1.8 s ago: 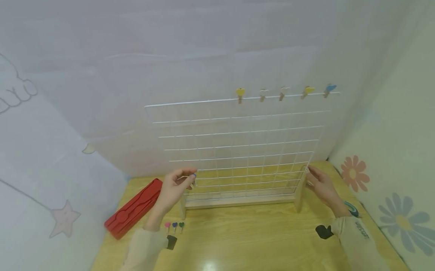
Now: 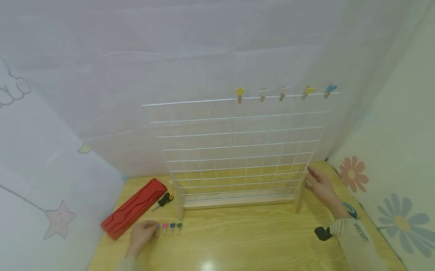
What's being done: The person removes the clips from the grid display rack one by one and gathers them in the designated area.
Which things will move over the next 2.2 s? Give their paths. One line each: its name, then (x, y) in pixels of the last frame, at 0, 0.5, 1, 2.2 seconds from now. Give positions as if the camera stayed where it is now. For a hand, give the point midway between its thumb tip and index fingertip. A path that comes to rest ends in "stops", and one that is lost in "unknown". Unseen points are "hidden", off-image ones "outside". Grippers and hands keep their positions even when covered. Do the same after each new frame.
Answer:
left hand: (152, 225) (152, 225) (147, 218) (195, 147)

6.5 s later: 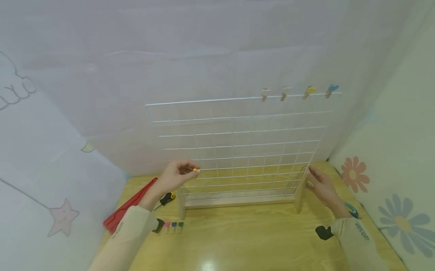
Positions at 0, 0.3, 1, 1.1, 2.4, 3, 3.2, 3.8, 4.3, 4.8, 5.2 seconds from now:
yellow heart clip: (196, 171) (189, 185) (173, 210) (171, 212) (152, 228) (153, 229) (153, 229) (153, 229) (153, 229) (153, 229) hidden
left hand: (194, 173) (187, 187) (170, 209) (167, 211) (145, 227) (146, 227) (144, 228) (142, 206) (157, 174) (190, 142) (217, 118)

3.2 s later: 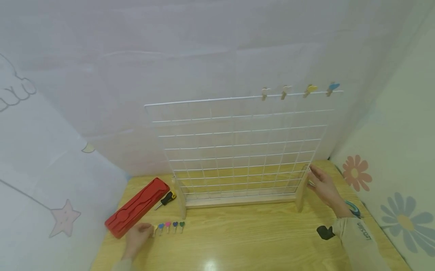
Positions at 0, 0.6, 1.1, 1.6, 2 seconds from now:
left hand: (145, 228) (143, 206) (158, 174) (190, 141) (217, 117)

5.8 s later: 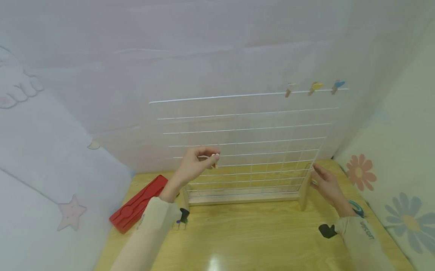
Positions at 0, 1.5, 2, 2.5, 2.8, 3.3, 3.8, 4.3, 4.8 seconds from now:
white heart clip: (215, 158) (164, 222) (157, 228) (157, 233) (157, 237) stops
left hand: (215, 156) (160, 213) (151, 223) (151, 228) (152, 231) (151, 234) stops

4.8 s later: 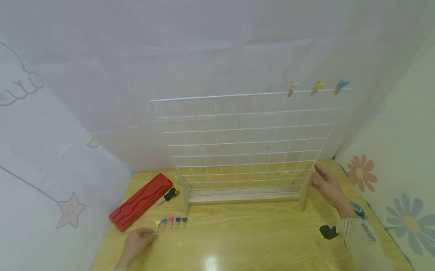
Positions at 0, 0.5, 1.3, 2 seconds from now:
left hand: (149, 234) (149, 220) (185, 183) (236, 131)

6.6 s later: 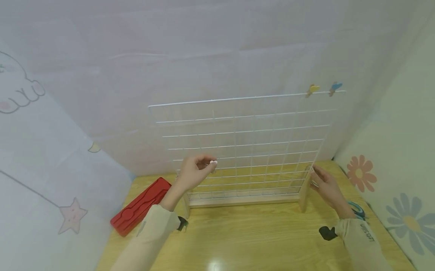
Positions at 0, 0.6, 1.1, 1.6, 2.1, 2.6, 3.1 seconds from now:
white heart clip: (213, 163) (184, 198) (170, 219) (168, 233) (166, 237) stops
left hand: (212, 163) (181, 198) (166, 217) (162, 233) (161, 237) stops

